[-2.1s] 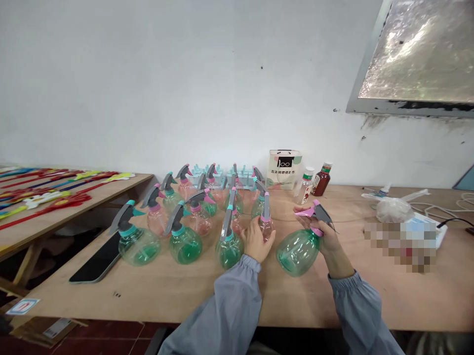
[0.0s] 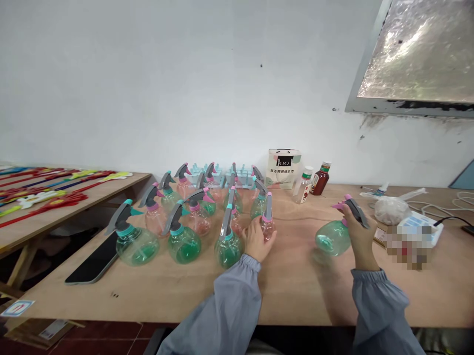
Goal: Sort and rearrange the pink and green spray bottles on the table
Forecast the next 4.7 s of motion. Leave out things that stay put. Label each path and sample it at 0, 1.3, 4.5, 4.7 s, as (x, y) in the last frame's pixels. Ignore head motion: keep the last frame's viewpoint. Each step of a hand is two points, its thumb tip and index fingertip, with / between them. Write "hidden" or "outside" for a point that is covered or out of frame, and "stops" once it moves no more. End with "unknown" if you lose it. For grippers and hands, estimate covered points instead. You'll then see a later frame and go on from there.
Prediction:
green spray bottle with pink trigger: (337, 234) (336, 200) stops
pink spray bottle: (267, 225) (268, 225) (356, 229) (356, 228)
green spray bottle with teal trigger: (258, 203) (258, 203) (270, 215) (269, 215)
right hand: (342, 205)/(343, 203) (333, 200)/(349, 200) (355, 207)/(360, 207) unknown

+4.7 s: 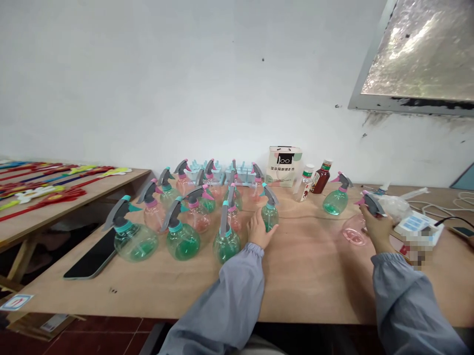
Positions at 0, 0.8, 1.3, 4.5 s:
pink spray bottle: (356, 226) (358, 219) (359, 213) (359, 213)
green spray bottle with teal trigger: (269, 213) (270, 214) (285, 226) (342, 255)
pink spray bottle: (256, 188) (256, 188) (256, 188) (265, 211)
left hand: (276, 225)/(261, 207) (276, 226)/(262, 208) (293, 243)/(279, 218) (271, 226)/(274, 211)

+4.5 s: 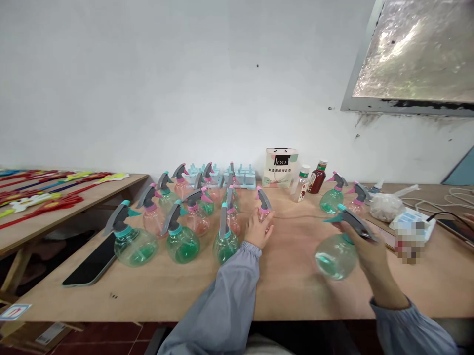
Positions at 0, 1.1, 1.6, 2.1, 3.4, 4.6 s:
green spray bottle with teal trigger: (338, 251) hidden (374, 230) stops
pink spray bottle: (263, 212) (264, 211) (265, 213) (290, 234) (273, 231) (266, 238)
left hand: (270, 227)/(272, 212) (269, 227)/(271, 212) (271, 229)/(274, 214) (292, 254)/(298, 238) (235, 249)/(217, 231) (235, 251)/(217, 231)

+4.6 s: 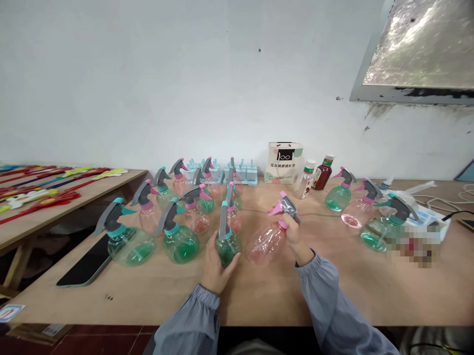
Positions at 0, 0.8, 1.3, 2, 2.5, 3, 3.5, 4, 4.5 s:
pink spray bottle: (269, 240) (365, 254) (419, 262) stops
green spray bottle with teal trigger: (226, 244) (228, 244) (229, 245) (258, 252) (275, 239) (261, 245) (261, 245) (258, 244) (306, 219)
left hand: (236, 251)/(217, 230) (236, 252)/(218, 230) (236, 252)/(219, 230) (268, 273)/(251, 237) (234, 225)/(227, 210) (237, 226)/(221, 210) (238, 227)/(223, 211) stops

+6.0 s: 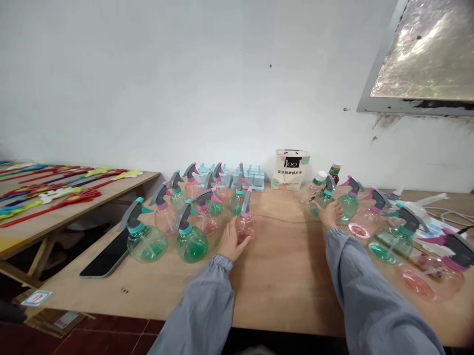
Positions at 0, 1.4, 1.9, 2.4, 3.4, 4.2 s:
pink spray bottle: (244, 225) (245, 225) (247, 225) (249, 228) (273, 241) (269, 244)
green spray bottle with teal trigger: (238, 201) (238, 201) (238, 201) (238, 201) (239, 197) (247, 214)
white-labelled drink bottle: (314, 187) (301, 193) (299, 184) stops
left hand: (248, 236)/(236, 216) (248, 237)/(237, 216) (250, 239)/(238, 218) (253, 241)/(242, 220) (250, 202)/(232, 191) (255, 222)/(240, 208)
right hand: (315, 198)/(335, 201) (298, 186)/(305, 185) (297, 182)/(305, 180) unknown

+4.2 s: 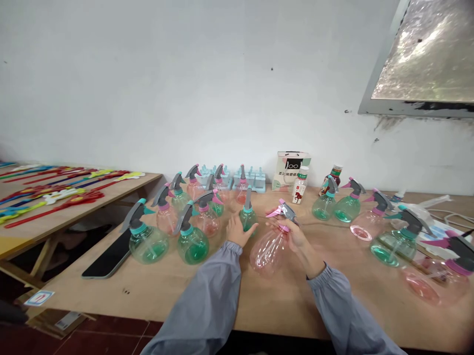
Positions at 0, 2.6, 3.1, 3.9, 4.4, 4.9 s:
pink spray bottle: (270, 246) (348, 244) (346, 221) (342, 216) stops
green spray bottle with teal trigger: (247, 216) (251, 217) (251, 217) (280, 242) (283, 248) (274, 251)
pink spray bottle: (241, 190) (241, 190) (241, 190) (241, 190) (244, 188) (247, 208)
left hand: (255, 224)/(241, 210) (258, 226)/(245, 210) (257, 227)/(245, 210) (284, 251)/(274, 230) (251, 191)/(237, 182) (252, 216)/(239, 205)
right hand: (276, 221)/(271, 209) (338, 235)/(353, 227) (334, 223)/(357, 215) (272, 230)/(283, 209) (284, 214)/(274, 210) (276, 211)/(267, 215)

